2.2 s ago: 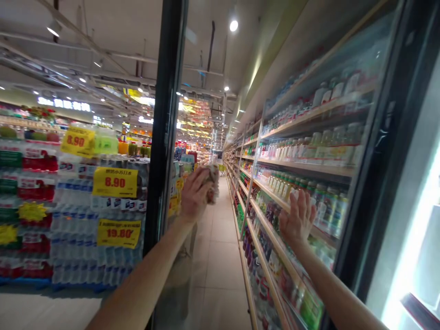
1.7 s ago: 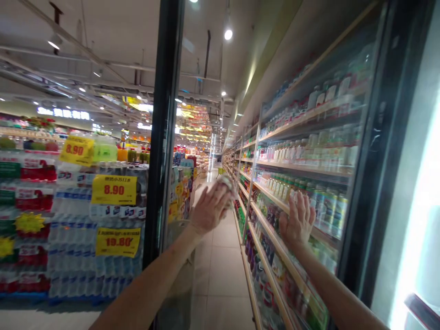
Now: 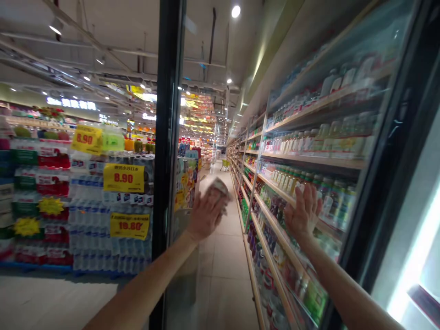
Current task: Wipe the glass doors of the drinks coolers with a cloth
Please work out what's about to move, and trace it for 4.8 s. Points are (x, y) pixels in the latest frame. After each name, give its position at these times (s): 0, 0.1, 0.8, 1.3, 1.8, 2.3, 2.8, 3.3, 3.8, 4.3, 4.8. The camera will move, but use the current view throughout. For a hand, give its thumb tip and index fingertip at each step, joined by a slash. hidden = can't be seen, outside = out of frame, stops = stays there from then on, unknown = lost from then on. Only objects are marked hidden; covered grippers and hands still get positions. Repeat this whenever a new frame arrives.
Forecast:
pale patterned cleaning cloth: (217, 196) (237, 219) (221, 156) (219, 153) (243, 152) (240, 158) (241, 172) (257, 180) (270, 181) (268, 173) (279, 158)
left hand: (219, 212)/(225, 197) (230, 231)/(240, 219) (230, 173)/(230, 157) (230, 172)/(230, 156) (247, 170)/(251, 154) (244, 178)/(248, 161) (241, 192)/(246, 176) (254, 197)/(261, 182) (230, 193)/(233, 175) (228, 190)/(235, 174) (228, 190)/(235, 174)
right hand: (286, 203)/(297, 187) (286, 203)/(297, 187) (287, 204)/(298, 188) (288, 204)/(298, 187) (288, 204)/(299, 188) (288, 204)/(299, 187) (288, 204)/(298, 187) (277, 203)/(280, 183) (259, 192)/(259, 176) (265, 181)/(262, 164) (270, 167)/(272, 149)

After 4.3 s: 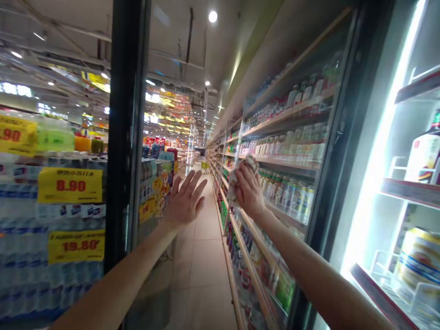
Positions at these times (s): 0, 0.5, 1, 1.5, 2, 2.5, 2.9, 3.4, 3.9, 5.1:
pale patterned cleaning cloth: (242, 177) (251, 163) (270, 182) (270, 188) (271, 163) (284, 143) (275, 140) (304, 155) (283, 189) (287, 217)
left hand: (202, 197)/(208, 180) (202, 196)/(208, 179) (202, 198)/(208, 180) (202, 197)/(207, 180) (201, 205)/(205, 189) (183, 183)/(179, 161) (181, 183)/(178, 162) (181, 182)/(179, 162) (184, 200)/(183, 183) (188, 208)/(186, 191)
right hand: (240, 185)/(236, 169) (244, 171)/(246, 154) (258, 187)/(265, 170) (260, 194)/(265, 178) (264, 168)/(275, 148) (277, 140)/(290, 128) (264, 147)/(270, 129) (291, 155)/(301, 139) (270, 193)/(277, 178) (277, 219)/(287, 205)

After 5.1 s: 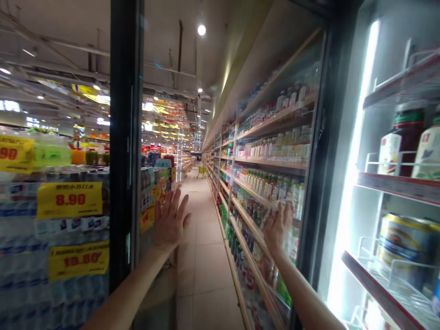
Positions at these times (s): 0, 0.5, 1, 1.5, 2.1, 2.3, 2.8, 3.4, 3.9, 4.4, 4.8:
pale patterned cleaning cloth: (280, 214) (259, 203) (275, 210) (282, 220) (286, 224) (232, 230) (220, 225) (210, 243) (202, 229) (180, 221) (183, 177)
left hand: (189, 212)/(187, 196) (188, 212)/(186, 196) (188, 212)/(188, 196) (189, 213)/(188, 195) (189, 213)/(188, 196) (189, 212)/(188, 195) (188, 212)/(186, 196) (188, 213)/(188, 196) (181, 216)/(185, 199) (160, 218)/(157, 201) (161, 218)/(157, 201)
right hand: (272, 215)/(280, 202) (248, 209)/(253, 195) (265, 215)/(272, 200) (274, 219)/(282, 206) (279, 225)/(288, 212) (231, 239)/(225, 227) (218, 240)/(211, 229) (209, 254)/(197, 249) (204, 239)/(191, 234) (183, 233)/(170, 226) (179, 196)/(167, 184)

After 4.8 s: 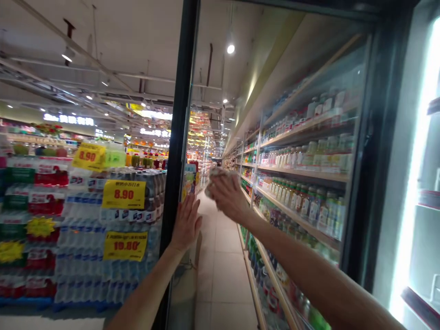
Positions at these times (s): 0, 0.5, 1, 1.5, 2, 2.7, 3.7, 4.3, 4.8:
pale patterned cleaning cloth: (220, 182) (254, 183) (318, 179) (314, 186) (329, 228) (254, 234) (248, 199) (225, 188) (219, 209)
left hand: (200, 217)/(200, 202) (200, 217)/(200, 202) (201, 215)/(201, 201) (216, 217)/(217, 202) (225, 222)/(229, 207) (224, 220)/(228, 206) (259, 217)/(256, 194) (228, 199)/(227, 185) (219, 220)/(224, 206)
right hand: (216, 199)/(207, 188) (250, 194)/(242, 183) (309, 181)/(315, 168) (302, 191)/(306, 175) (319, 229)/(328, 215) (254, 244)/(245, 234) (251, 220)/(258, 202) (285, 200)/(293, 184) (285, 201)/(291, 184)

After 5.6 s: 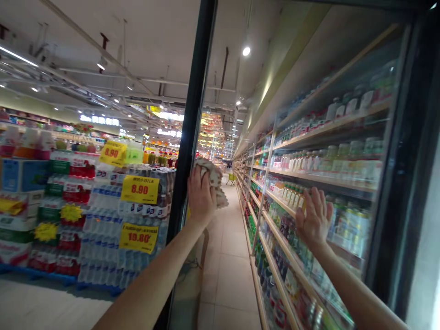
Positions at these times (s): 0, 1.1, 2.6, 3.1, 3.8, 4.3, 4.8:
pale patterned cleaning cloth: (210, 182) (266, 193) (244, 186) (217, 181) (232, 235) (234, 221) (260, 193)
left hand: (212, 189)/(210, 175) (259, 200)/(266, 189) (242, 195)/(247, 182) (220, 193)/(223, 179) (226, 237)/(234, 230) (228, 228)/(236, 219) (257, 204)/(264, 192)

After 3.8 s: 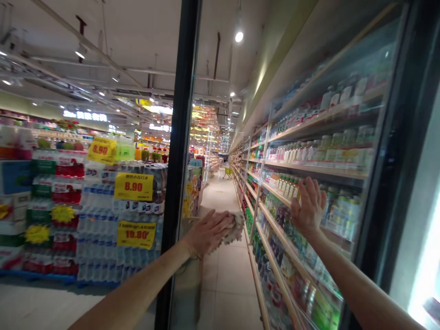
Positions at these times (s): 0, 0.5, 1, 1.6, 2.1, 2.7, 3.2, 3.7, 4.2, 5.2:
pale patterned cleaning cloth: (229, 227) (230, 214) (256, 186) (228, 154) (214, 150) (241, 176) (240, 177) (237, 180) (332, 161) (275, 183)
left hand: (222, 230)/(231, 222) (224, 221)/(232, 212) (252, 197)/(260, 184) (234, 162)/(233, 147) (219, 157)/(216, 143) (240, 184)/(242, 170) (236, 184)/(241, 172) (225, 185)/(223, 163) (220, 179)/(222, 162) (222, 180)/(222, 161)
right hand: (293, 198)/(300, 181) (293, 198)/(300, 182) (295, 199)/(300, 182) (294, 198)/(300, 182) (293, 199)/(299, 182) (293, 199)/(299, 183) (293, 199)/(300, 183) (233, 193)/(232, 173) (314, 161)/(326, 149) (271, 199)/(266, 185)

